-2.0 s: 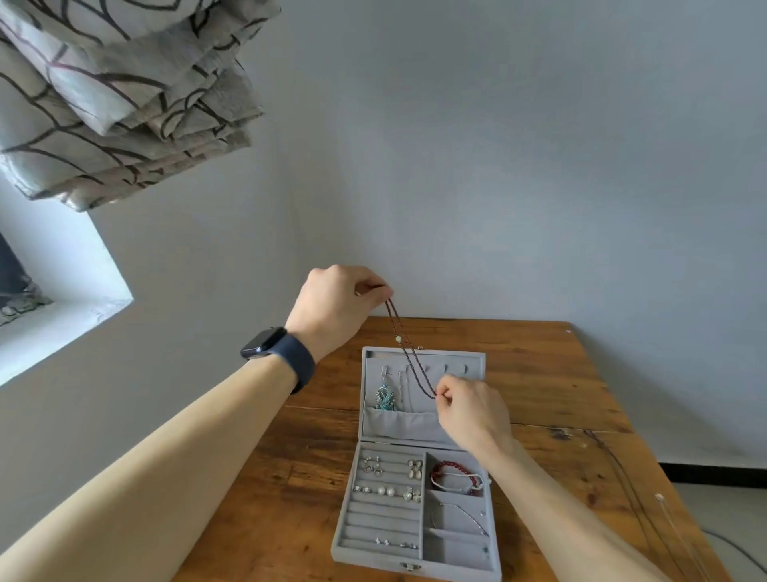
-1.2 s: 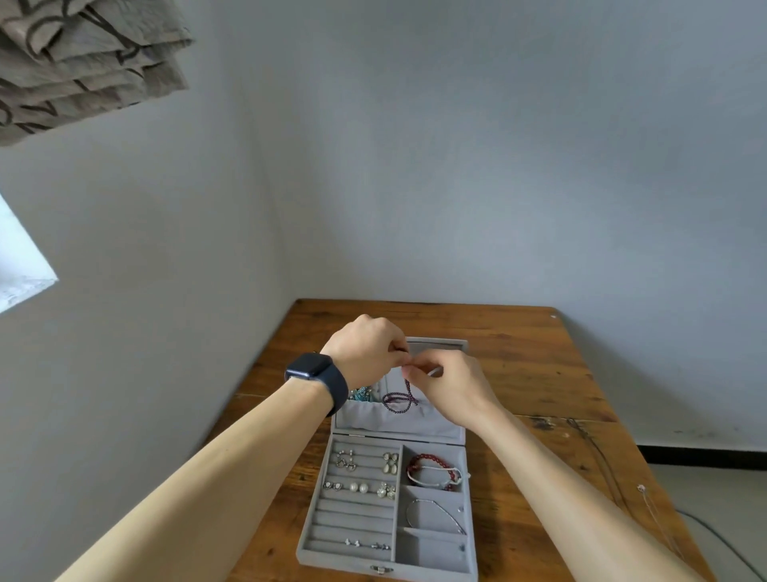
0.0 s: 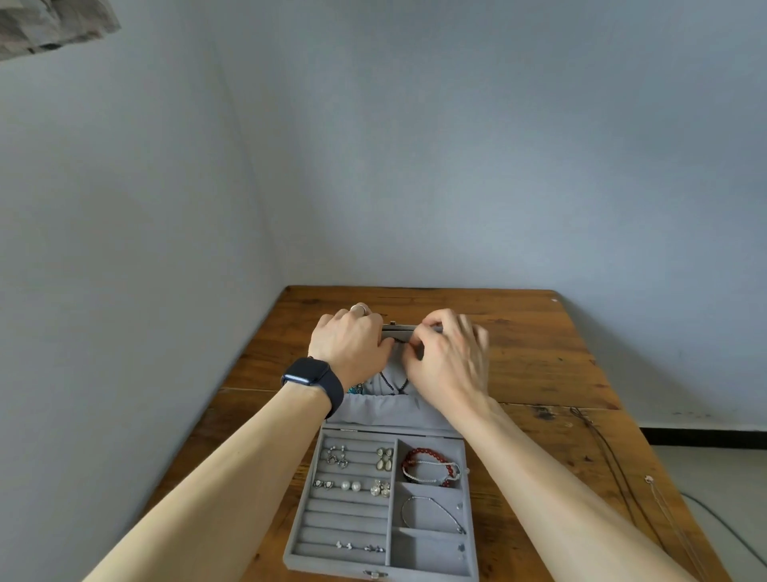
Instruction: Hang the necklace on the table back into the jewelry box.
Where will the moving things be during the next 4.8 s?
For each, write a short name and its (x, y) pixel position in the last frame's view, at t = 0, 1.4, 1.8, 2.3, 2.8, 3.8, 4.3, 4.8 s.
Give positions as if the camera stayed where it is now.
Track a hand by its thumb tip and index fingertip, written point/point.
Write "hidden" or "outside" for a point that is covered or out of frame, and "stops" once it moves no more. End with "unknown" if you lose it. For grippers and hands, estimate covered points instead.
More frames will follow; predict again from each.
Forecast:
gray-brown cord necklace: (616, 468) (616, 468) (616, 468) (616, 468) (627, 485) (632, 576) outside (506, 534)
left hand: (390, 332)/(373, 338) (396, 347)/(392, 303) (414, 531)/(403, 461) outside outside outside outside (489, 544)/(516, 578)
right hand: (413, 346)/(420, 347) (450, 392)/(428, 362) outside outside outside outside outside outside

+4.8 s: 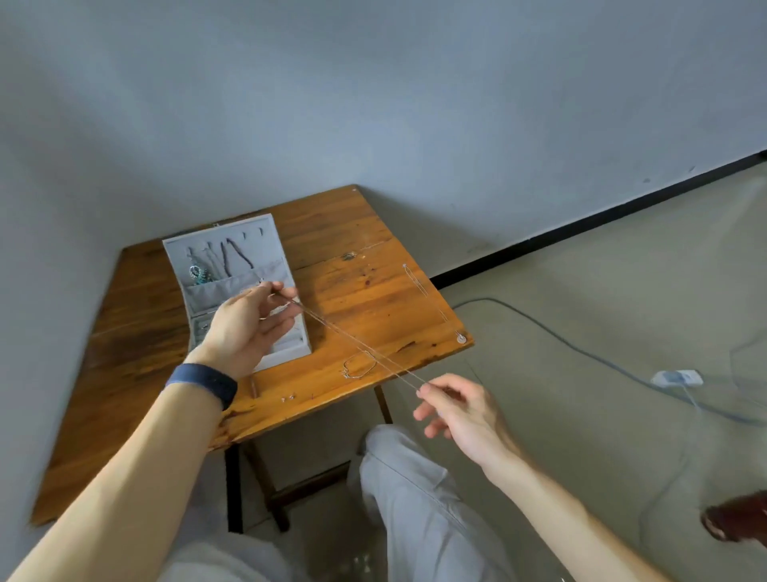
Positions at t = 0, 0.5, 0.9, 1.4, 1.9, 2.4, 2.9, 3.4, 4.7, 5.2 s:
gray-brown cord necklace: (354, 341) (304, 344) (252, 326) (210, 275) (198, 269) (235, 238) (245, 218) (250, 251) (255, 255) (254, 255)
left hand: (270, 282)/(283, 287) (167, 322)/(174, 327) (108, 320)/(111, 325) (72, 278)/(77, 276) (81, 229)/(96, 240) (182, 175)/(187, 185) (198, 183)/(201, 192) (192, 211)/(198, 215) (231, 222)/(231, 227) (231, 223)/(226, 226)
right hand: (422, 387)/(420, 398) (363, 356)/(358, 366) (310, 303)/(308, 307) (260, 237)/(265, 239) (248, 259)/(254, 264) (208, 233)/(205, 218) (230, 209)/(230, 211) (253, 244)/(250, 244) (241, 234)/(247, 234) (247, 233)/(252, 232)

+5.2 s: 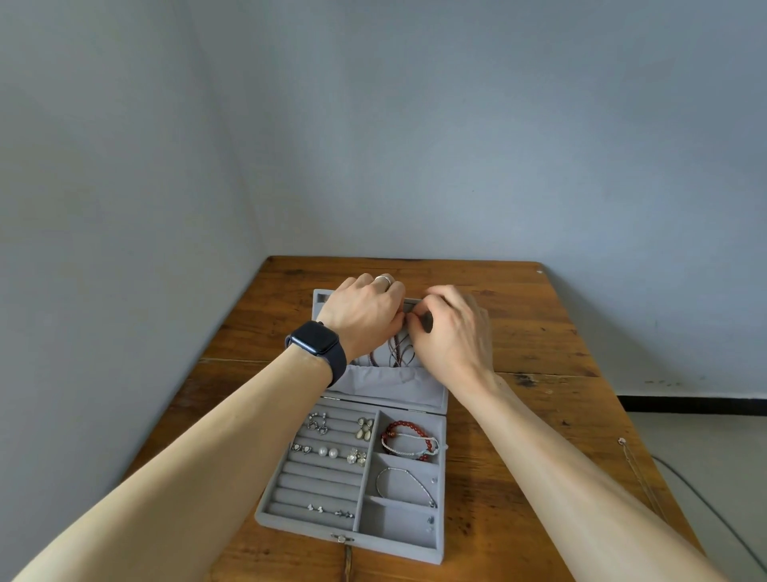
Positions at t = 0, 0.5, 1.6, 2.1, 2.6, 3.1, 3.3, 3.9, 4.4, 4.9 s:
thin silver bracelet: hidden hidden hidden outside outside outside outside outside outside (608, 564)
left hand: (402, 301)/(392, 300) (391, 304)/(392, 289) (383, 309)/(387, 281) (395, 342)/(403, 295) outside/(396, 577) outside outside outside outside (571, 537)/(571, 538)
right hand: (415, 317)/(420, 318) (418, 324)/(421, 320) (413, 377)/(405, 364) (470, 414)/(455, 377) outside outside outside outside outside (646, 567)/outside

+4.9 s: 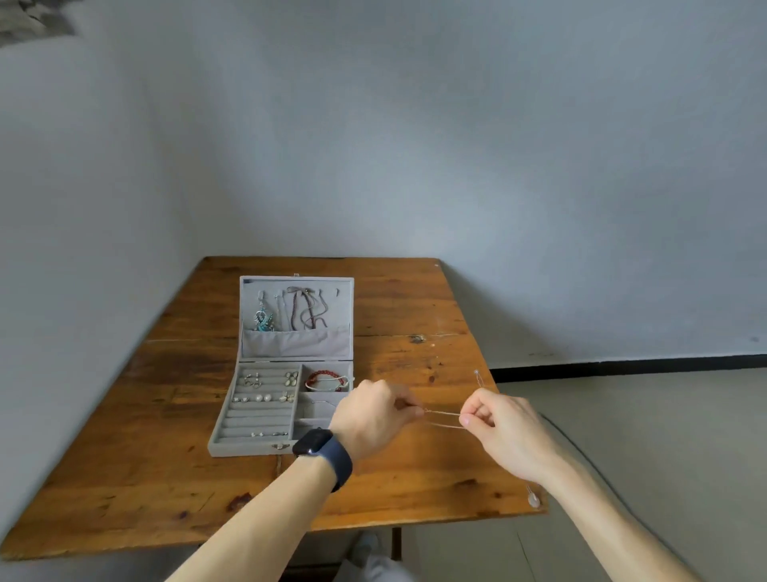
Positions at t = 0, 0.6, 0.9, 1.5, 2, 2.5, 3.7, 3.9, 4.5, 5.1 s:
thin silver bracelet: (442, 419) (439, 310) (435, 310) (447, 317) stops
small stud earring: hidden hidden hidden hidden hidden hidden hidden (314, 496) (408, 374) (456, 323)
small stud earring: hidden hidden hidden hidden hidden hidden (360, 479) (362, 479) (461, 384) (461, 321)
left hand: (421, 405)/(423, 408) (423, 337)/(409, 316) (422, 336)/(408, 315) (422, 338)/(407, 316) (421, 359)/(418, 332) (299, 490)/(296, 446) (307, 497)/(303, 479) (313, 489)/(311, 488) (406, 373)/(411, 376) (452, 318)/(454, 320)
right hand: (461, 415)/(463, 424) (442, 294)/(443, 298) (442, 300)/(441, 305) (462, 308)/(462, 313) (466, 352)/(460, 345) (377, 516)/(373, 499) (362, 484)/(356, 482) (364, 483)/(358, 483) (465, 390)/(459, 384) (462, 323)/(458, 321)

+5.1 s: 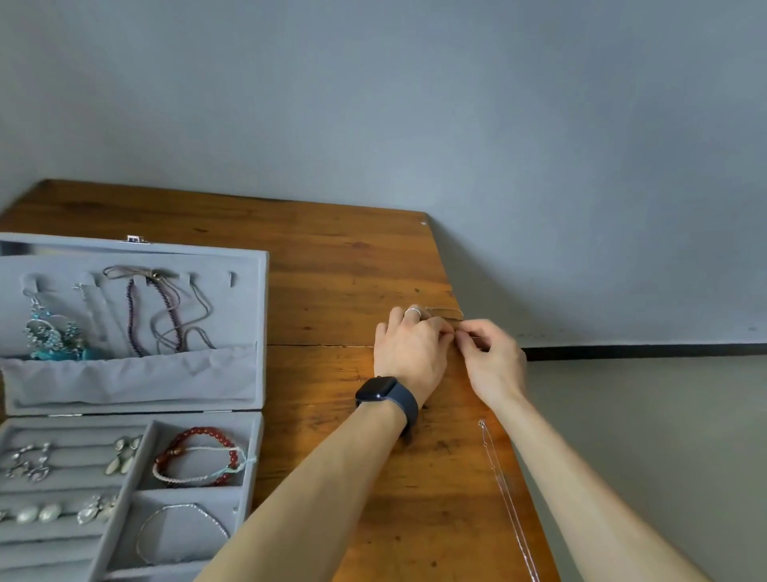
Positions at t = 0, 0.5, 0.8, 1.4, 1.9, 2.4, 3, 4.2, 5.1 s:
silver chain pendant necklace: (509, 502) (509, 502) (509, 502) outside outside hidden hidden hidden outside
left hand: (445, 324)/(446, 324) (433, 330)/(438, 318) (422, 411)/(433, 377) outside outside outside unknown
right hand: (459, 331)/(453, 327) (462, 341)/(462, 331) (487, 423)/(488, 400) outside outside outside unknown

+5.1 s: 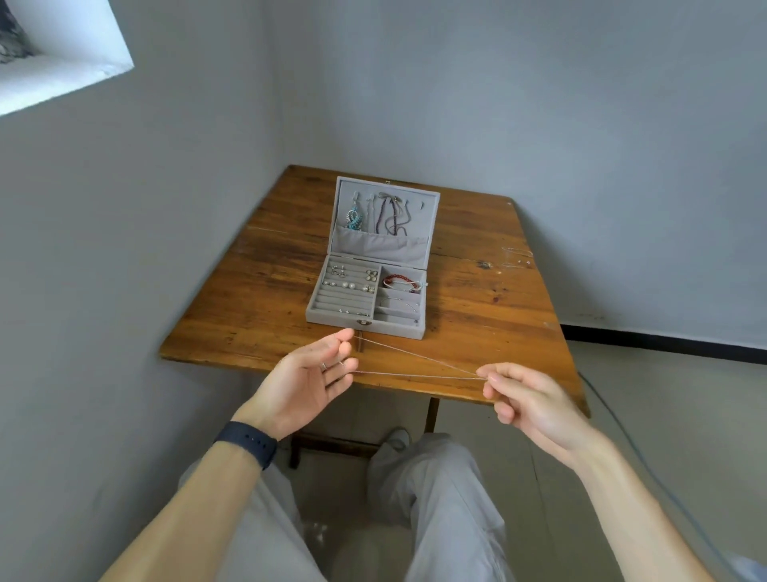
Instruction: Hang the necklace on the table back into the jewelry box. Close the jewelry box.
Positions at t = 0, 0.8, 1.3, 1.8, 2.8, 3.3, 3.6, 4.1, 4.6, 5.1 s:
silver chain pendant necklace: (416, 364) (498, 314) (511, 272) (502, 263) stops
gray jewelry box: (375, 262) (375, 262) (375, 262) (375, 262) (375, 262) (375, 262) (375, 262) (375, 262) (374, 264) (367, 287)
left hand: (338, 346)/(352, 334) (442, 281)/(443, 283) (462, 256)/(464, 256) (446, 256)/(453, 248) (481, 313)/(482, 291) (419, 375)/(409, 349) (398, 377)/(393, 343) (384, 374)/(384, 340) stops
right hand: (488, 376)/(475, 376) (559, 340)/(555, 335) (558, 285)/(553, 286) (544, 272)/(543, 274) (530, 318)/(530, 305) (466, 388)/(469, 368) (464, 389)/(465, 373) (403, 238)/(410, 215) (394, 232)/(409, 184) (386, 273)/(394, 260)

